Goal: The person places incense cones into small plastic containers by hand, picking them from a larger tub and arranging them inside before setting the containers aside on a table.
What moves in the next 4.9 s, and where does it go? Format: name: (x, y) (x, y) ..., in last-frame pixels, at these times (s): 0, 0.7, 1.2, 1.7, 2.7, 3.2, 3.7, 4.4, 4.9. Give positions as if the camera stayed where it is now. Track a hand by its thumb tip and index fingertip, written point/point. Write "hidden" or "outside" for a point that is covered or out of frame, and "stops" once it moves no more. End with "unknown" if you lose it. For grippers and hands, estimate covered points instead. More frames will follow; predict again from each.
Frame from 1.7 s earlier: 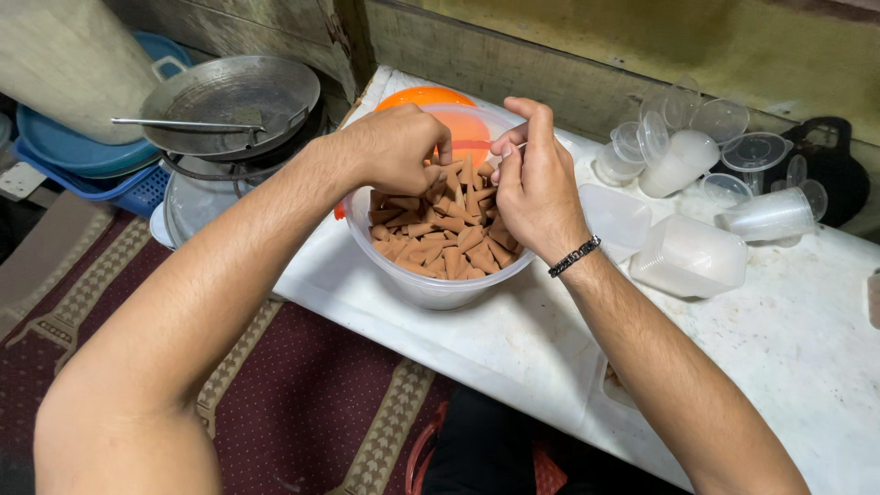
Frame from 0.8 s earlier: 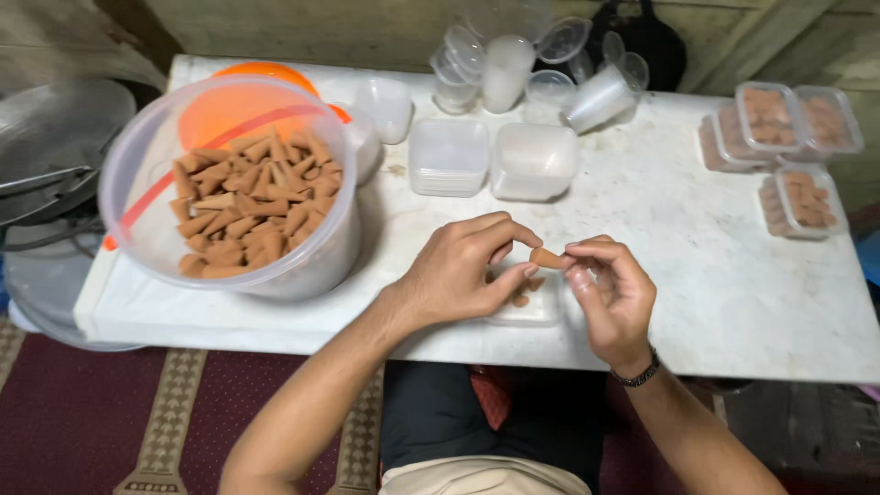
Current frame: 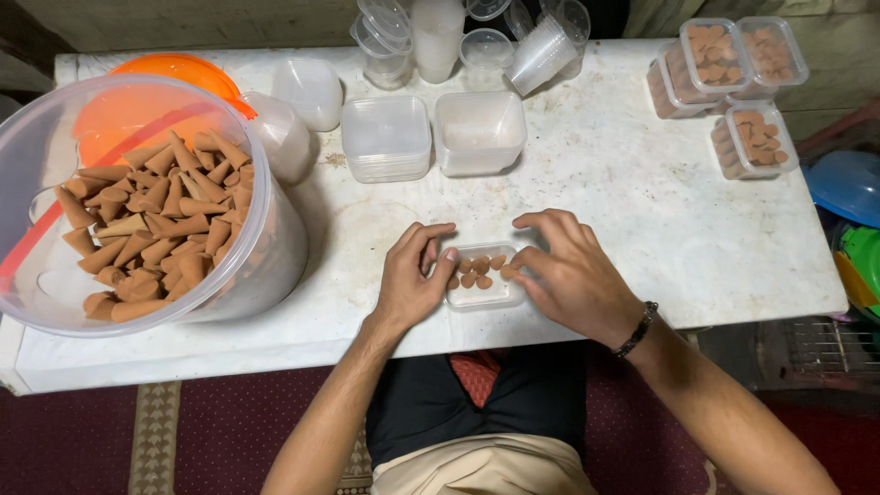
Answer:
left hand: (451, 251)/(455, 227) (450, 253)/(455, 231) (450, 254)/(456, 233) (450, 253)/(456, 233) (450, 253)/(455, 233) (402, 266)/(402, 236) (123, 185)/(131, 178) (197, 159)/(194, 145) (198, 134)/(204, 140)
right hand: (525, 277)/(520, 271) (503, 280)/(507, 278) (504, 281)/(506, 278) (503, 280)/(506, 279) (516, 277)/(511, 267) (427, 237)/(407, 230) (168, 123)/(120, 106) (160, 110)/(111, 74) (171, 107)/(128, 67)

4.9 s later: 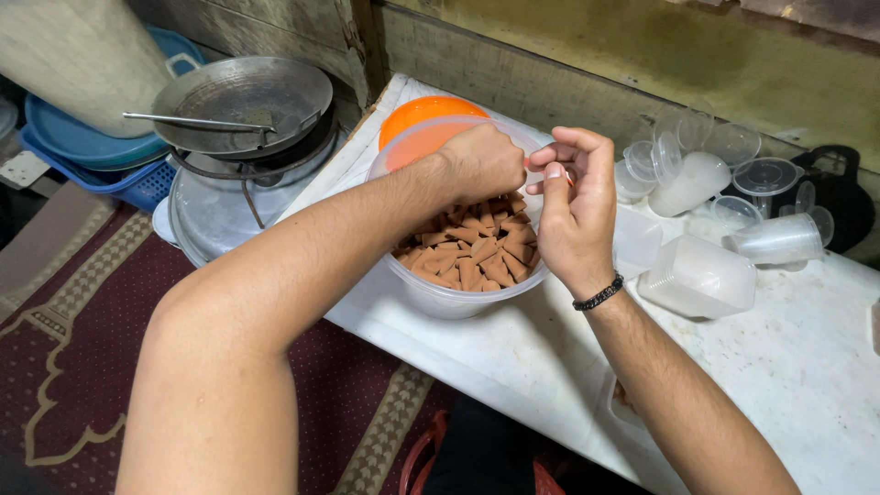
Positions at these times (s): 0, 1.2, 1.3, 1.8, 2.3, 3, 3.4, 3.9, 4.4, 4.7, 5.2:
brown incense cone: hidden hidden hidden hidden (588, 262) (706, 436) (634, 416) (607, 403) (610, 405) stops
left hand: (495, 173)/(493, 178) (498, 187)/(500, 185) (498, 186)/(501, 185) (503, 178)/(500, 180) (597, 279)/(590, 262) (722, 462)/(722, 442) (624, 355)/(637, 347) (624, 358)/(632, 363) (625, 357)/(629, 363) (624, 357)/(630, 362) (643, 365)/(656, 353)
right hand: (559, 167)/(558, 134) (565, 168)/(576, 132) (564, 167)/(575, 132) (563, 168)/(573, 133) (665, 249)/(674, 228) (739, 452)/(733, 448) (659, 422)/(659, 426) (622, 409)/(620, 409) (630, 410)/(626, 408) (639, 407)/(635, 406) (670, 399)/(662, 394)

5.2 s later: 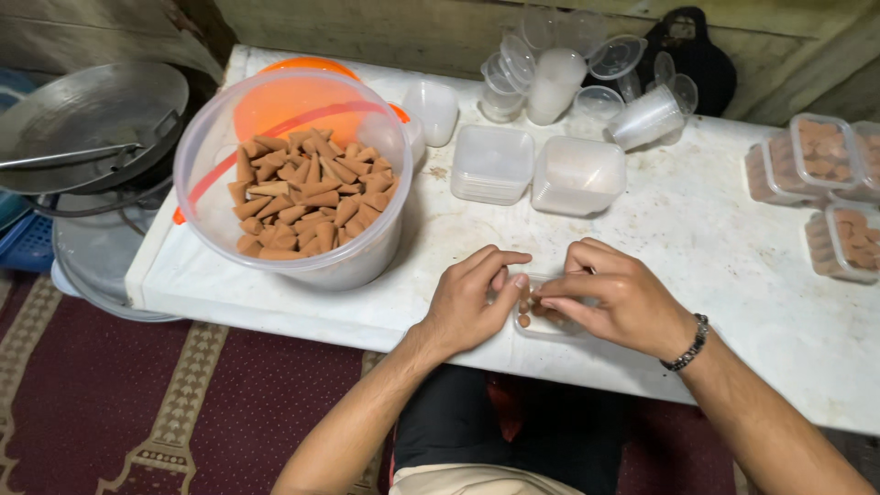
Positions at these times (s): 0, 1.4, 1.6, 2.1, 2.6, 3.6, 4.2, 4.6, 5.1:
brown incense cone: hidden hidden hidden hidden (420, 192) (556, 322) (540, 323) stops
left hand: (519, 276)/(528, 261) (290, 176)/(287, 168) (299, 173)/(291, 167) (297, 182)/(284, 176) (412, 211)/(386, 212) (521, 276)/(530, 266) (523, 283)/(530, 274) stops
right hand: (544, 300)/(538, 297) (334, 129)/(307, 94) (333, 132)/(310, 95) (333, 134)/(311, 93) (491, 164)/(485, 133) (565, 324)/(562, 325) (544, 327)/(543, 328) stops

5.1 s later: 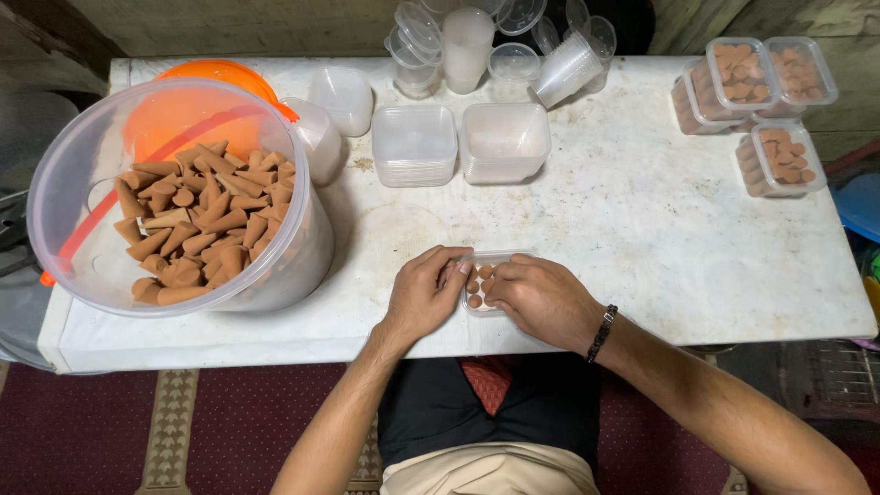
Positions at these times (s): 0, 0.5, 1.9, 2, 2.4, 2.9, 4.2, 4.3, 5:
left hand: (465, 262)/(471, 254) (465, 262)/(471, 252) (123, 214)/(135, 191) (142, 221)/(154, 201) (191, 254)/(196, 244) (196, 261)/(198, 259) (156, 245)/(170, 219) (154, 242)/(166, 223) (148, 243)/(143, 226)
right hand: (496, 304)/(495, 305) (504, 300)/(498, 297) (206, 148)/(157, 107) (208, 147)/(157, 107) (212, 151)/(162, 110) (216, 153)/(166, 111) (218, 160)/(169, 116) (218, 162)/(169, 118) (197, 142)/(173, 107)

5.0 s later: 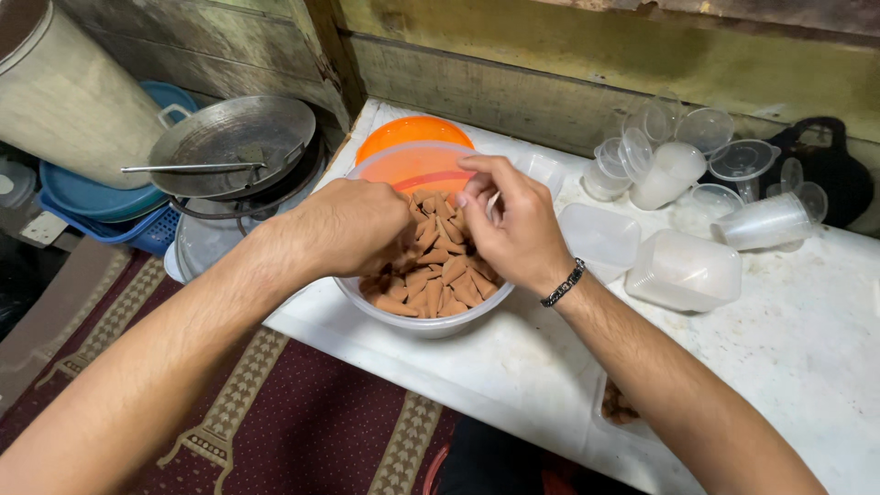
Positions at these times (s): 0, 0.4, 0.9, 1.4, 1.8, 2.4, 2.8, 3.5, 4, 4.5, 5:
brown incense cone: hidden (605, 353) (649, 394) (682, 425) (654, 429) (658, 430) (651, 425) (640, 423) (649, 428) stops
left hand: (388, 255)/(388, 240) (592, 356)/(571, 342) (694, 401)/(671, 400) (657, 388)/(647, 369) (625, 362)/(624, 345) stops
right hand: (465, 196)/(463, 167) (636, 318)/(635, 300) (699, 421)/(701, 403) (702, 438)/(693, 429) (677, 431)/(673, 434) (671, 429)/(663, 437) (665, 423)/(661, 434) (652, 420)/(650, 426) (656, 418)/(651, 417) (652, 415)/(657, 415) (657, 413)/(659, 416)

